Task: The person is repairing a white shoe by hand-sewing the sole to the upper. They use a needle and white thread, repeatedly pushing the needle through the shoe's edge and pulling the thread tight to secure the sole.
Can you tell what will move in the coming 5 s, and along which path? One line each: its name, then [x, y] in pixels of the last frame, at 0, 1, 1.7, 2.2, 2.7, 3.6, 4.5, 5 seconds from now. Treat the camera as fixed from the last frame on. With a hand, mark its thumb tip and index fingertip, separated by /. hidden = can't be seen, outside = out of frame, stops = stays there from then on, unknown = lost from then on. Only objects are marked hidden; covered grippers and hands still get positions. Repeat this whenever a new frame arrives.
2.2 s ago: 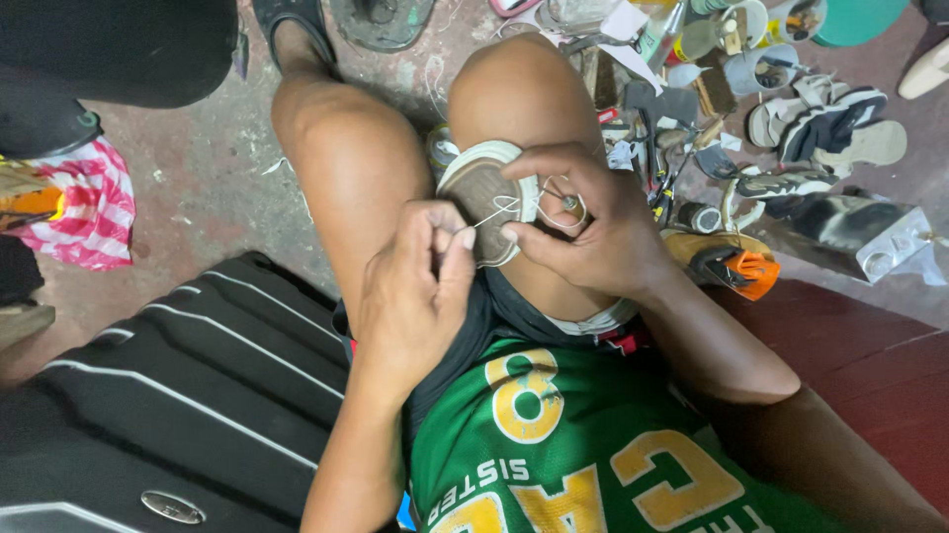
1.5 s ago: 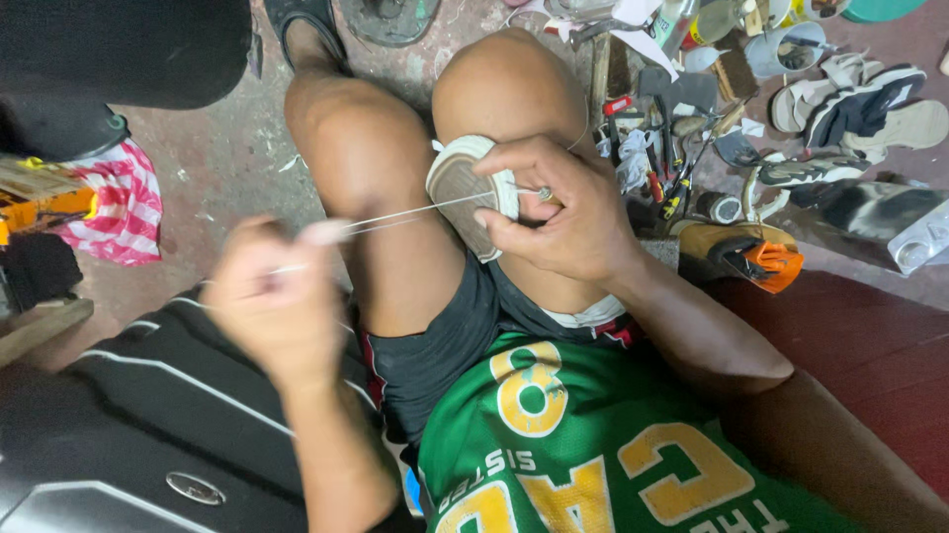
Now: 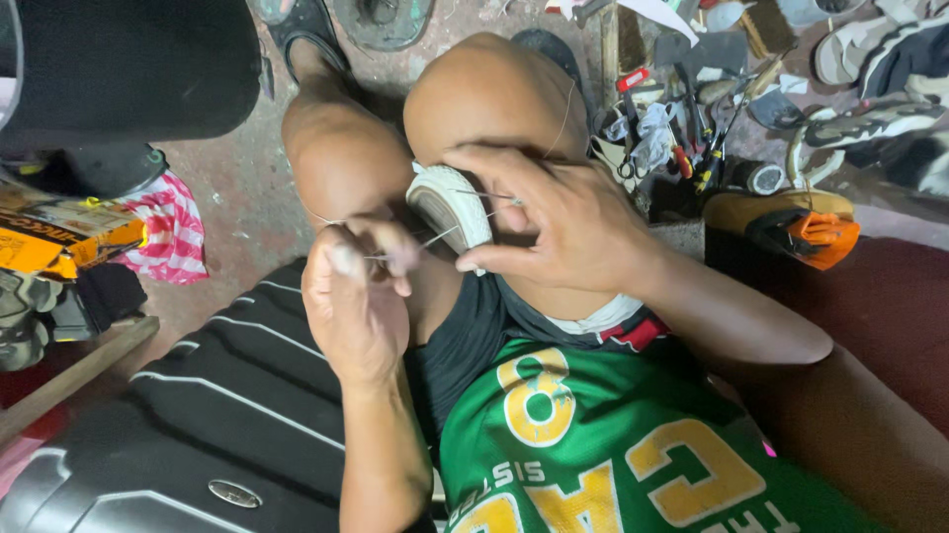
white shoe with brown insole: [449, 210] [452, 231] [452, 214] [455, 212] [452, 205] [457, 216] [489, 234] [466, 203]
wooden-handled sewing awl: [509, 200] [526, 214] [513, 225] [518, 218] [512, 201] [538, 180] [571, 213] [529, 208]
white thread: [437, 238] [438, 244] [433, 222] [438, 218] [432, 209] [450, 219] [469, 240] [465, 224]
left hand: [355, 237]/[375, 260] [446, 248]/[403, 251] [482, 240]/[422, 155] [480, 241]/[427, 162] [477, 230]/[420, 174] [479, 233]/[431, 209] [436, 212]/[454, 209] [448, 219]/[449, 207]
right hand: [471, 261]/[460, 157] [511, 164]/[519, 199] [529, 228]/[498, 208] [539, 230]/[501, 207] [519, 207]/[491, 193] [495, 207]/[517, 200] [544, 224]/[551, 215] [507, 215]/[514, 203]

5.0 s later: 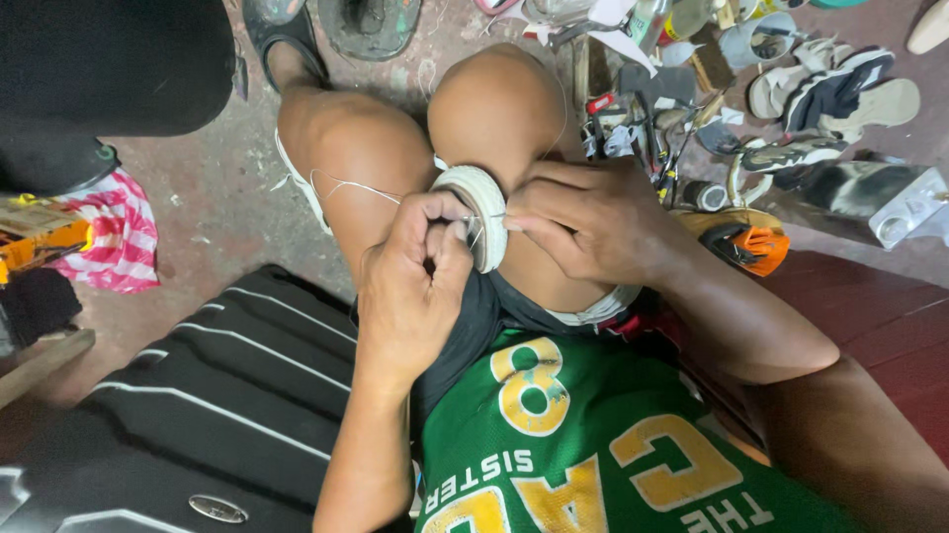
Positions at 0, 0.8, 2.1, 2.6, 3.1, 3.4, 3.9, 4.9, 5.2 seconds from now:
white shoe with brown insole: [473, 212] [475, 210] [473, 210] [495, 201] [486, 216] [489, 210] [478, 215] [469, 205] [467, 204]
wooden-handled sewing awl: [534, 219] [538, 192] [562, 198] [534, 228] [542, 236] [545, 239] [542, 226] [529, 227] [527, 221]
white thread: [472, 232] [485, 214] [467, 223] [494, 230] [506, 244] [512, 250] [494, 223] [455, 221] [376, 243]
left hand: [455, 227]/[456, 215] [475, 221]/[454, 200] [448, 220]/[423, 180] [534, 249]/[495, 128] [541, 265]/[457, 138] [536, 262]/[460, 147] [465, 232]/[446, 210] [456, 246]/[423, 230] [251, 251]/[221, 304]
right hand: [512, 225]/[520, 214] [507, 220]/[558, 196] [521, 238]/[522, 168] [518, 255]/[514, 230] [818, 28]/[812, 43] [564, 234]/[547, 184] [494, 267]/[493, 193] [473, 251]/[480, 196] [472, 244]/[470, 200]

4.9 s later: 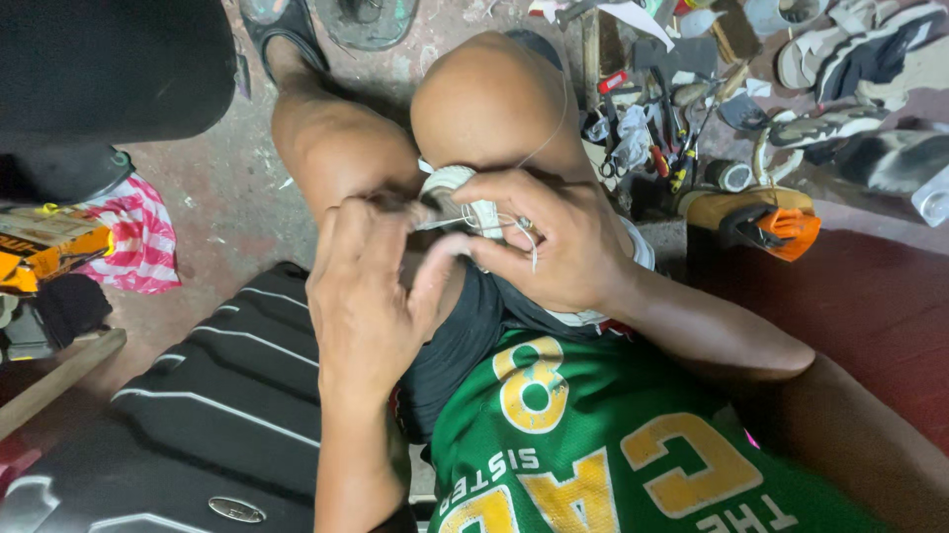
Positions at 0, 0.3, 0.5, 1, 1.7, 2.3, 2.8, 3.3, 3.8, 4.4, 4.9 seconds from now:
wooden-handled sewing awl: [523, 224] [520, 218] [519, 210] [530, 214] [528, 216] [550, 202] [571, 188] [568, 184] [565, 180] [515, 239] [513, 233]
white thread: [445, 222] [368, 246] [383, 227] [458, 223] [381, 174] [400, 160] [455, 226] [410, 156] [394, 190] [367, 162] [358, 169]
left hand: [446, 248]/[410, 235] [239, 264]/[217, 316] [278, 231]/[245, 243] [440, 229]/[425, 244] [463, 221]/[429, 259] [431, 207]/[409, 244] [432, 235]/[417, 223] [475, 235]/[418, 246] [335, 204]/[311, 202] [493, 256]/[443, 172] [499, 261]/[437, 185]
right hand: [467, 250]/[469, 194] [464, 244]/[459, 199] [468, 240]/[464, 191] [481, 251]/[469, 190] [494, 271]/[481, 155] [467, 258]/[442, 167] [523, 207]/[539, 191] [528, 166]/[549, 205] [560, 128]/[546, 170] [541, 243]/[510, 228] [544, 236]/[504, 222]

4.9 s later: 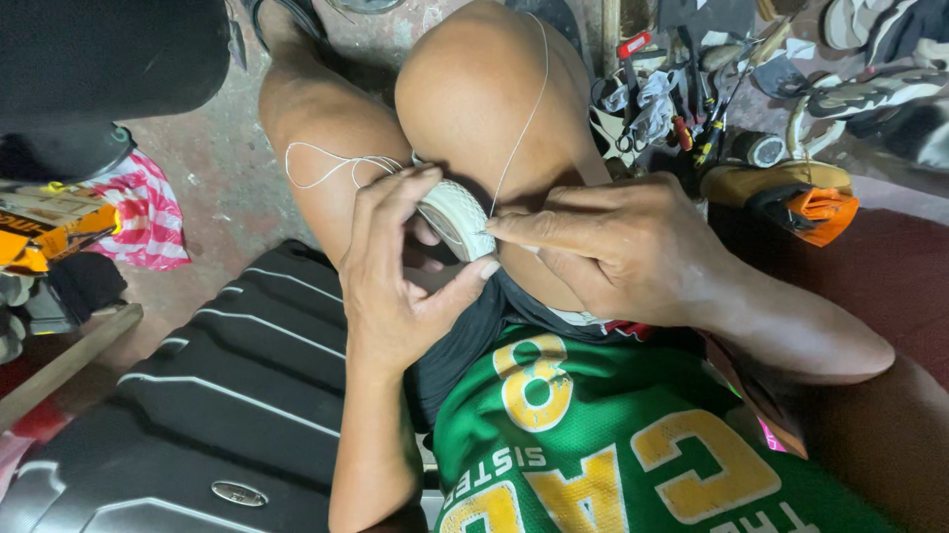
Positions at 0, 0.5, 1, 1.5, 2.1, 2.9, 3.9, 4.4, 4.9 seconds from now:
white shoe with brown insole: [451, 219] [460, 219] [455, 226] [445, 226] [478, 211] [448, 210] [454, 230] [441, 215] [451, 199]
wooden-handled sewing awl: [507, 232] [531, 208] [557, 182] [534, 172] [560, 177] [555, 207] [559, 196] [599, 200] [536, 202]
white thread: [341, 163] [328, 167] [324, 169] [313, 169] [409, 237] [472, 224] [453, 239] [518, 220] [510, 213]
left hand: [494, 259]/[427, 180] [488, 243]/[429, 221] [483, 246]/[421, 226] [486, 234]/[416, 210] [296, 263]/[310, 260] [455, 231]/[450, 216] [507, 235]/[423, 188] [518, 256]/[467, 222] [506, 242]/[492, 234]
right hand: [540, 236]/[497, 221] [544, 233]/[492, 201] [517, 204]/[494, 202] [497, 200]/[508, 189] [561, 177]/[575, 174] [515, 220]/[525, 205] [531, 218]/[593, 187] [562, 215]/[630, 194] [532, 216]/[589, 188]

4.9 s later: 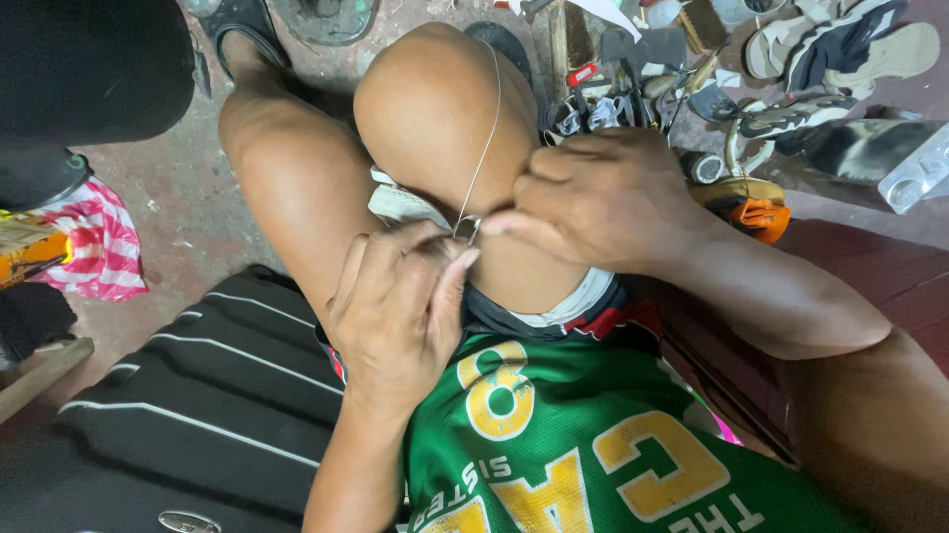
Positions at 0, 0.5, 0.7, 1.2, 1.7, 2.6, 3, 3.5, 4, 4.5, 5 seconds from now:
white shoe with brown insole: [406, 210] [374, 218] [390, 218] [392, 254] [382, 247] [428, 230] [431, 223] [422, 227] [417, 221] [408, 234] [407, 235]
wooden-handled sewing awl: [492, 216] [518, 243] [519, 255] [483, 265] [455, 273] [510, 228] [521, 217] [505, 220] [496, 208] [537, 225] [469, 260]
white thread: [467, 227] [458, 265] [449, 283] [472, 198] [443, 240] [443, 236] [438, 235] [413, 243] [354, 240] [424, 249] [311, 262]
left hand: [464, 254]/[449, 246] [407, 275]/[403, 218] [464, 283]/[429, 195] [439, 301]/[335, 203] [415, 289]/[302, 202] [412, 246]/[390, 226] [416, 244]/[397, 235] [383, 271]/[358, 248] [227, 260]/[221, 295] [426, 259]/[391, 241] [421, 264]/[389, 291]
right hand: [490, 230]/[541, 202] [490, 271]/[496, 255] [486, 285]/[493, 273] [568, 89]/[575, 98] [475, 277]/[441, 227] [458, 268]/[435, 190] [469, 256]/[441, 180] [457, 256]/[430, 190] [455, 252]/[426, 192] [522, 288]/[495, 167] [430, 277]/[403, 205]

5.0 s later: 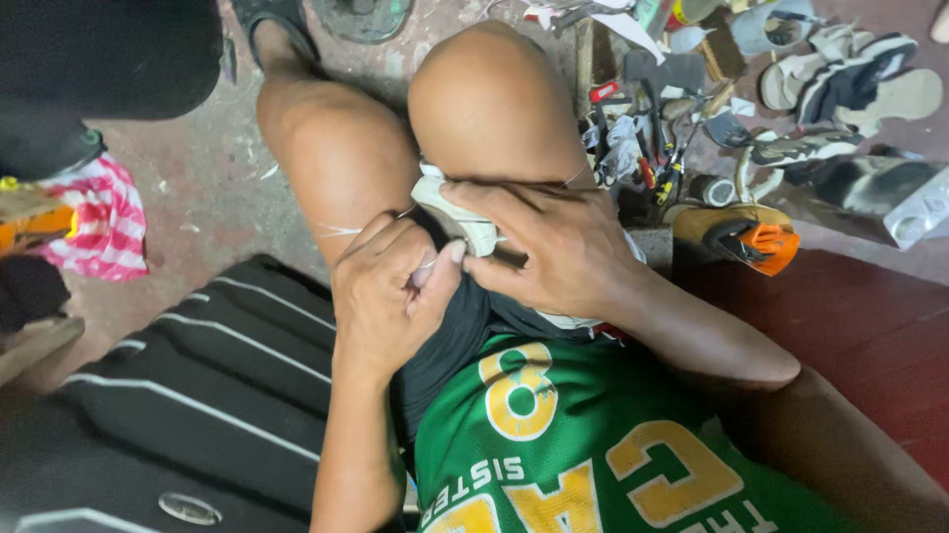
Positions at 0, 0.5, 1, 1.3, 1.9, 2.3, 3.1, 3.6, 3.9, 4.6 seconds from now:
white shoe with brown insole: [452, 212] [457, 207] [451, 203] [452, 216] [453, 217] [455, 210] [453, 221] [454, 224] [453, 223] [480, 205]
wooden-handled sewing awl: [507, 244] [504, 216] [517, 202] [513, 216] [507, 241] [515, 236] [524, 222] [532, 215] [552, 191] [602, 188]
white thread: [348, 231] [429, 245] [411, 255] [433, 244] [347, 218] [348, 212] [344, 228] [349, 229] [435, 196] [485, 221]
left hand: [456, 245]/[423, 268] [375, 256]/[379, 269] [442, 246]/[392, 261] [404, 239]/[375, 248] [489, 255]/[428, 248] [488, 260]/[428, 248] [486, 250]/[441, 227] [487, 248]/[444, 223] [474, 250]/[408, 205] [461, 237]/[446, 231]
right hand: [464, 258]/[450, 182] [478, 265]/[477, 182] [486, 214]/[498, 239] [495, 164]/[499, 189] [534, 244]/[497, 224] [544, 242]/[501, 225] [530, 222]/[505, 217] [507, 225]/[511, 221] [530, 207]/[537, 204] [560, 200]/[570, 199]

